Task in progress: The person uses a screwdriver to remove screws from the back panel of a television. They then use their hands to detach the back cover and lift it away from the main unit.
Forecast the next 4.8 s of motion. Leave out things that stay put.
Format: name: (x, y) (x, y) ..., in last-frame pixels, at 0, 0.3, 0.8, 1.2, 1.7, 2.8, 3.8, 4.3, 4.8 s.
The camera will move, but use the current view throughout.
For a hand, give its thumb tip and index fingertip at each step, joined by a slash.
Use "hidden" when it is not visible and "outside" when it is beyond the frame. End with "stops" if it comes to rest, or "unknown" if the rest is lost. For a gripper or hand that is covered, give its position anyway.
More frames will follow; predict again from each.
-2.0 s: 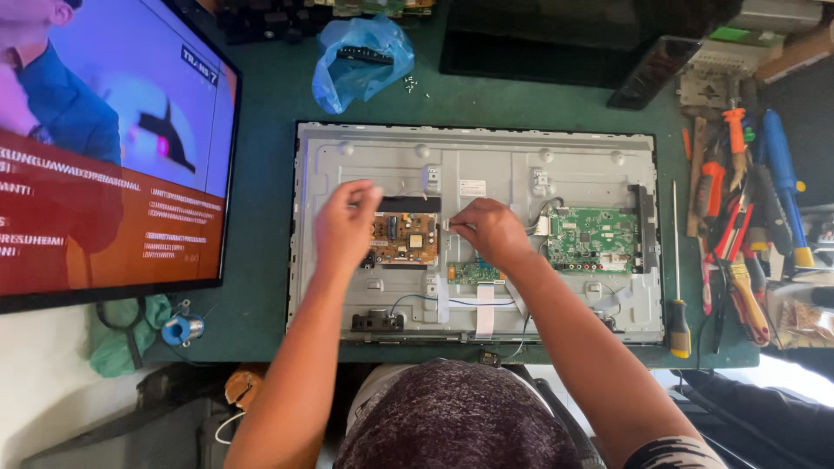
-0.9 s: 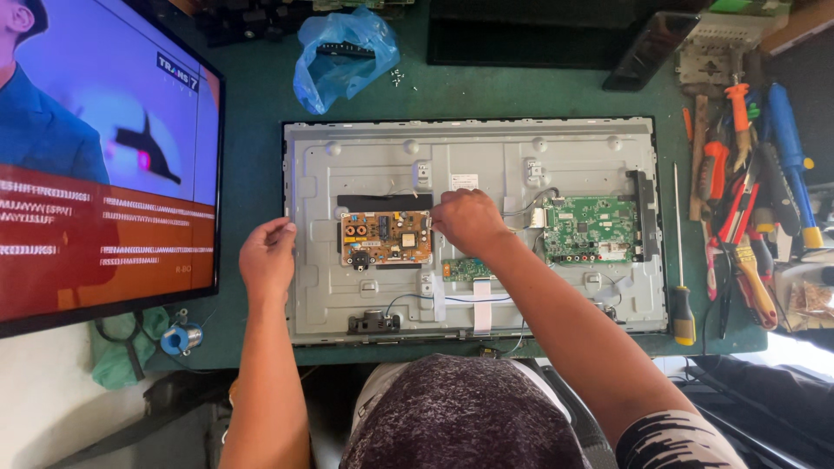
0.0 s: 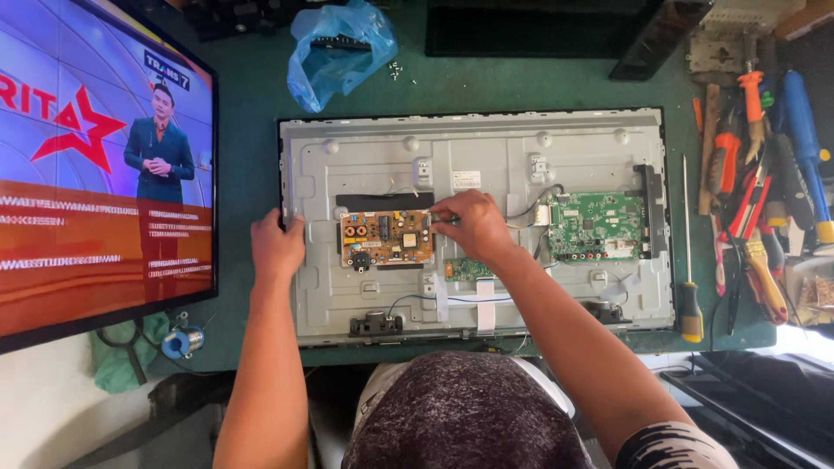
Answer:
long screwdriver with yellow and black handle: (689, 268) (689, 268) (689, 268) (689, 268) (689, 268) (772, 169) (425, 20) (424, 23) (421, 37)
dark power board wire harness: (519, 215) (517, 214) (518, 213) (518, 212) (477, 214) stops
left hand: (303, 224)/(282, 217) (293, 227)/(279, 219) (291, 227)/(279, 216) (295, 225)/(282, 214) (280, 269)/(272, 259) (385, 175)/(388, 160) (403, 155)/(414, 104) stops
right hand: (434, 235)/(434, 223) (434, 233)/(435, 225) (433, 233)/(434, 225) (432, 232)/(432, 225) (556, 260)/(555, 244) outside outside/(407, 5) outside/(405, 11) outside/(401, 33)

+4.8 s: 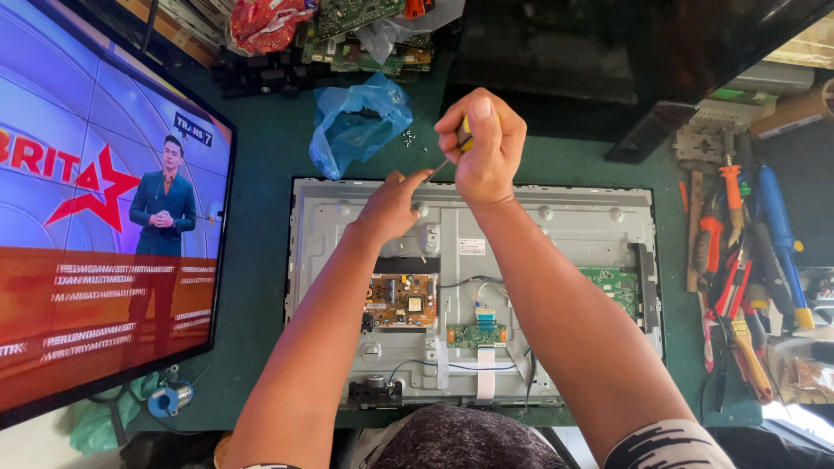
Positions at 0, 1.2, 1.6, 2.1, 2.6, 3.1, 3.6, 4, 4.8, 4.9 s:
long screwdriver with yellow and black handle: (459, 141) (451, 98) (467, 107) (590, 200) outside outside outside outside outside outside
small button circuit board with grey cable: hidden hidden hidden hidden hidden (527, 442) (529, 432) (520, 397) (500, 308) (498, 296)
left hand: (417, 220)/(432, 179) (451, 143)/(438, 141) (431, 190)/(433, 181) (428, 183)/(424, 182) (434, 154)/(432, 147) (463, 324)/(457, 307) (523, 439)/(514, 432) (504, 393)/(501, 379) (524, 284)/(531, 283) (544, 318)/(545, 318)
right hand: (481, 109)/(444, 140) (438, 133)/(440, 112) (444, 151)/(448, 142) (534, 202)/(542, 196) outside outside outside outside outside outside

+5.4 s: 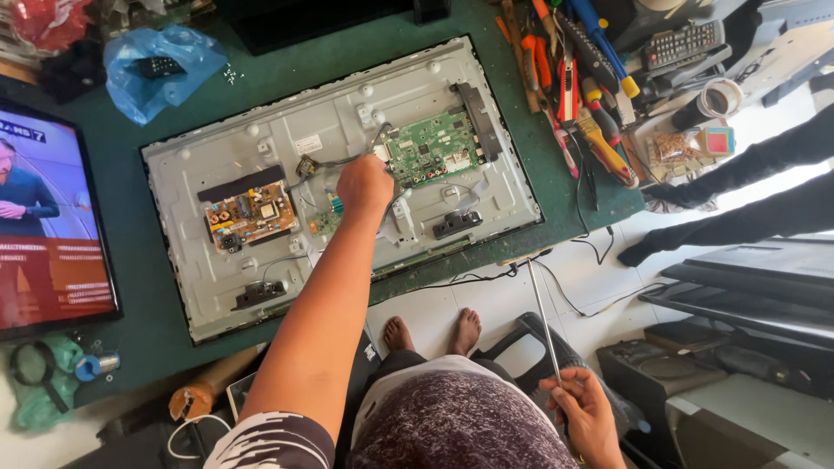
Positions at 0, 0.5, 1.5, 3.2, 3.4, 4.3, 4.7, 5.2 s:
long screwdriver with yellow and black handle: (554, 358) (571, 352) (590, 348) (511, 335) (514, 352) (515, 337) stops
left hand: (378, 185)/(386, 175) (387, 177)/(387, 182) (381, 176)/(387, 187) outside (182, 37)/(180, 22) (494, 277)/(488, 270) (493, 274)/(489, 268) (495, 283)/(486, 279)
right hand: (559, 395)/(564, 385) (579, 387)/(583, 378) (602, 382)/(604, 374) (516, 371)/(518, 369) (516, 377)/(517, 373) (524, 360)/(519, 355) stops

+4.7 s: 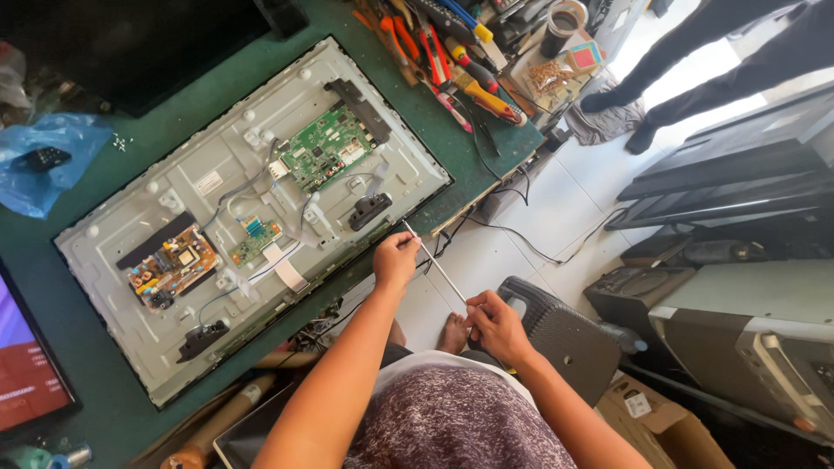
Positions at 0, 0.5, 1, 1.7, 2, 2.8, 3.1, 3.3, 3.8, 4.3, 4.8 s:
left hand: (422, 245)/(419, 240) (427, 252)/(420, 251) (429, 255)/(417, 247) (427, 254)/(415, 245) (426, 254)/(413, 243) (438, 253)/(426, 249) (428, 251)/(417, 244) (413, 248)/(409, 239) (415, 239)/(407, 231) stops
right hand: (471, 316)/(467, 313) (473, 314)/(472, 310) (472, 315)/(471, 311) (471, 313)/(470, 311) (471, 313)/(471, 310) (461, 311)/(470, 307) (451, 303)/(460, 307) (452, 290)/(455, 299) (447, 285)/(454, 290) (441, 269)/(444, 280) (438, 271)/(443, 275)

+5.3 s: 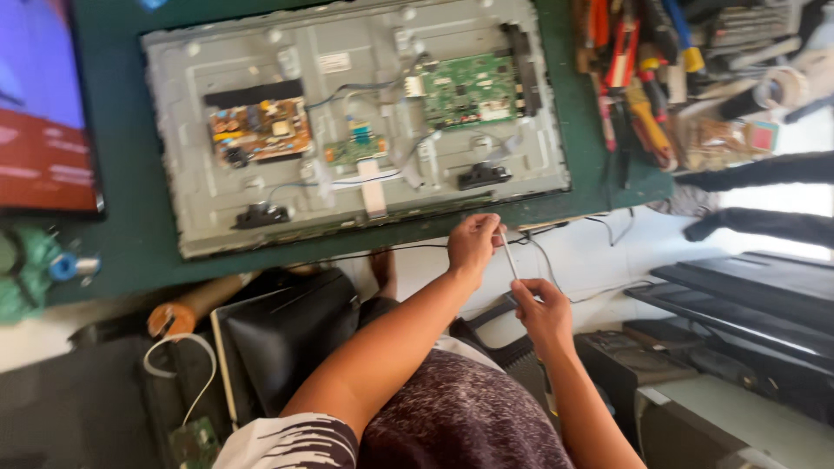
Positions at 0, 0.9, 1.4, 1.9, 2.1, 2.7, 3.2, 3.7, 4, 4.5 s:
long screwdriver with yellow and black handle: (528, 313) (426, 317) (411, 315) (402, 322) (406, 315) (400, 324) (410, 327) (419, 330) (427, 332) (467, 342)
left hand: (499, 222)/(499, 223) (359, 267)/(368, 268) (397, 247)/(389, 235) (395, 247)/(388, 236) (400, 260)/(387, 253) (395, 252)/(390, 245) (388, 227)/(386, 230) (390, 226)/(387, 229) (388, 227)/(385, 228) (385, 231)/(385, 229)
right hand: (516, 291)/(517, 295) (432, 333)/(423, 331) (413, 331)/(405, 328) (404, 333)/(391, 329) (401, 331)/(399, 327) (395, 322)/(391, 327) (400, 309)/(403, 314) (411, 298)/(407, 301) (412, 300)/(413, 303) (454, 325)/(455, 334)

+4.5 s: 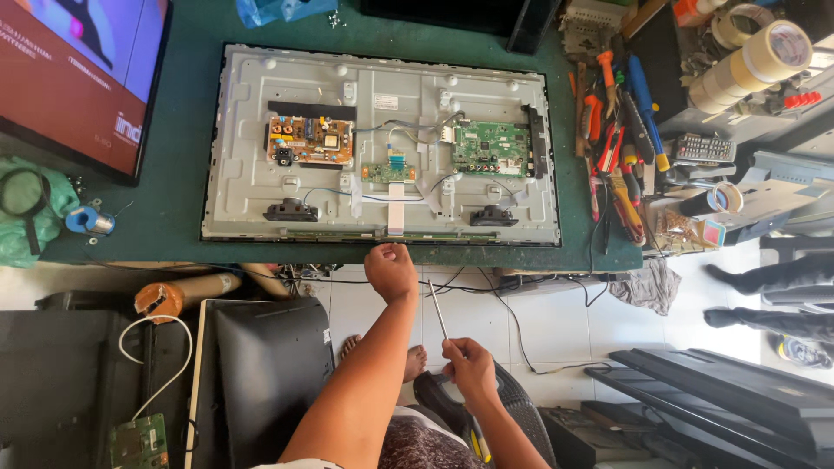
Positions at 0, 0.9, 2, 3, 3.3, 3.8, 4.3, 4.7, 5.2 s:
long screwdriver with yellow and black handle: (456, 367) (413, 334) (277, 340) (271, 341) (268, 342) (262, 345) (261, 353) (265, 353) (268, 354)
left hand: (395, 252)/(394, 252) (317, 308)/(329, 307) (290, 262)/(278, 253) (275, 262)/(277, 267) (270, 260)/(279, 265) (273, 257)/(269, 256) (273, 250)/(271, 247) (272, 248)/(271, 247) (282, 251)/(273, 247)
right hand: (446, 349)/(445, 359) (408, 331)/(406, 339) (274, 351)/(269, 351) (258, 353)/(274, 356) (260, 345)/(264, 354) (253, 338)/(264, 346) (265, 335)/(256, 341) (265, 326)/(260, 332) (262, 320)/(260, 321)

